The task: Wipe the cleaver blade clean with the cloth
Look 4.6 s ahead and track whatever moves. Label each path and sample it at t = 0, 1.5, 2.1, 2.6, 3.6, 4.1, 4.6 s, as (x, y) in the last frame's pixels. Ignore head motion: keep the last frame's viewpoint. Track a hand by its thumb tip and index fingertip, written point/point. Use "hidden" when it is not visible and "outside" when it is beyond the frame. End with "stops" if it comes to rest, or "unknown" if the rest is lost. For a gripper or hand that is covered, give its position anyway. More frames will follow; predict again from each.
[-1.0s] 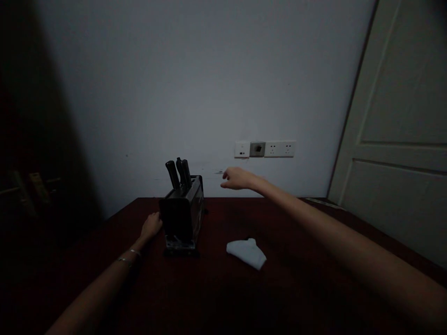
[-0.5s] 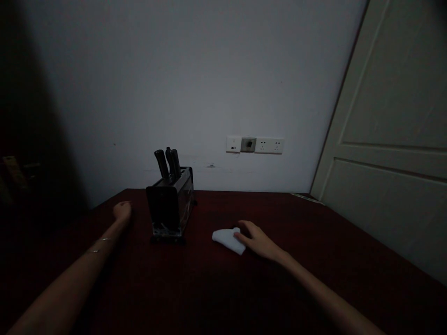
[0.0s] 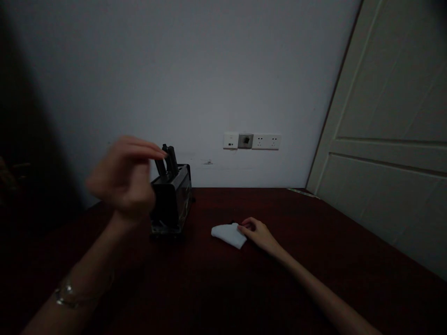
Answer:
black and pale blue cloth: (230, 234) (236, 221) (238, 224) (242, 238) (288, 255) (303, 263) (365, 289)
right hand: (239, 227)/(241, 227) (242, 232)/(243, 215) (251, 220)/(245, 222) (258, 233)/(245, 224) (317, 254)/(304, 244) (316, 252)/(306, 251) (368, 267)/(354, 260)

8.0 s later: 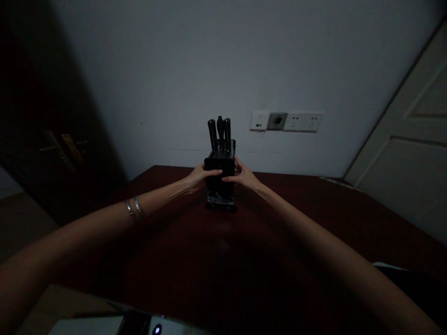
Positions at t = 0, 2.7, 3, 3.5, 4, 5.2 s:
black knife block with knives: (220, 176) (363, 201) stops
black-handled cleaver: (214, 146) (361, 161) stops
left hand: (221, 172)/(222, 166) (256, 186)/(247, 173) (229, 188)/(223, 178) (229, 192)/(226, 185) stops
right hand: (223, 179)/(234, 154) (423, 177)/(422, 151) (263, 205)/(257, 187) (249, 204)/(249, 195) (249, 203)/(249, 195) unknown

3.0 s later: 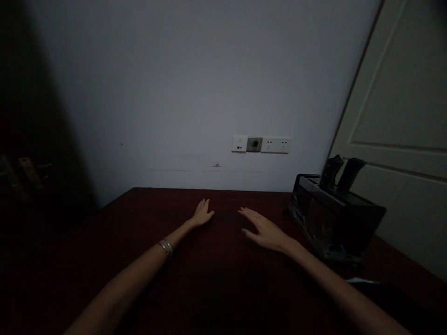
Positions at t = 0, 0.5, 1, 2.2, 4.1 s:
black and pale blue cloth: (388, 302) (388, 302) (388, 302) (388, 302) (401, 319)
left hand: (214, 211)/(209, 200) (214, 215)/(211, 208) (213, 216)/(211, 208) (213, 216)/(211, 208) (345, 305)/(344, 305)
right hand: (246, 230)/(240, 210) (234, 228)/(234, 217) (234, 227)/(235, 217) unknown

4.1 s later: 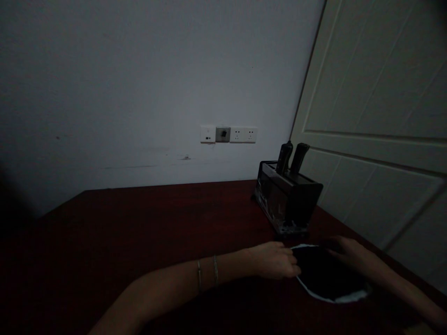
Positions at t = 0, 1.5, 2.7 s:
black and pale blue cloth: (328, 274) (122, 284) (122, 290)
left hand: (291, 272)/(291, 273) (81, 285)/(97, 286) (134, 264)/(154, 233)
right hand: (326, 247)/(318, 244) (156, 263)/(151, 255) (176, 282)/(158, 258)

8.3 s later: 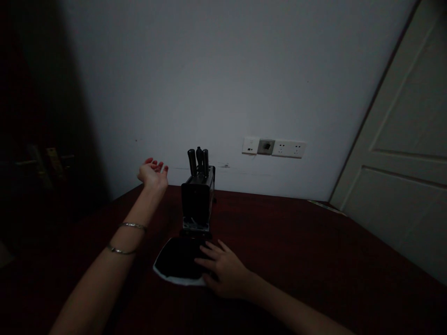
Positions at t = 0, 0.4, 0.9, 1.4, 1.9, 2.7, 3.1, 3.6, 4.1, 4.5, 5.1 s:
left hand: (158, 165)/(151, 160) (211, 182)/(214, 180) (246, 228)/(241, 219) (246, 232)/(244, 221) (247, 232)/(244, 220) (246, 232)/(244, 221) (246, 233)/(244, 218) (248, 209)/(248, 213) (189, 157)/(185, 151) (198, 162)/(195, 158) (199, 164)/(199, 160)
right hand: (206, 279)/(195, 261) (210, 273)/(201, 253) (261, 235)/(259, 224) unknown

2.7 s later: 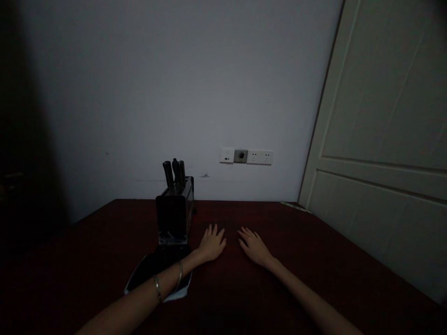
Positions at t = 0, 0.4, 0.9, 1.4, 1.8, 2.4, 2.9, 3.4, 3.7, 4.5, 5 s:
black-handled cleaver: (170, 185) (170, 185) (170, 185) (170, 185) (170, 185) (170, 185) (170, 185) (169, 182) (167, 175) (164, 157) (161, 147)
left hand: (226, 240)/(224, 229) (225, 241)/(223, 227) (219, 216)/(220, 220) (164, 170)/(160, 164) (174, 174)/(171, 170) (175, 176)/(174, 173) (176, 175)/(175, 173) (175, 170)/(172, 169) (172, 162)/(170, 160) (168, 139)/(165, 133) (166, 124)/(163, 116)

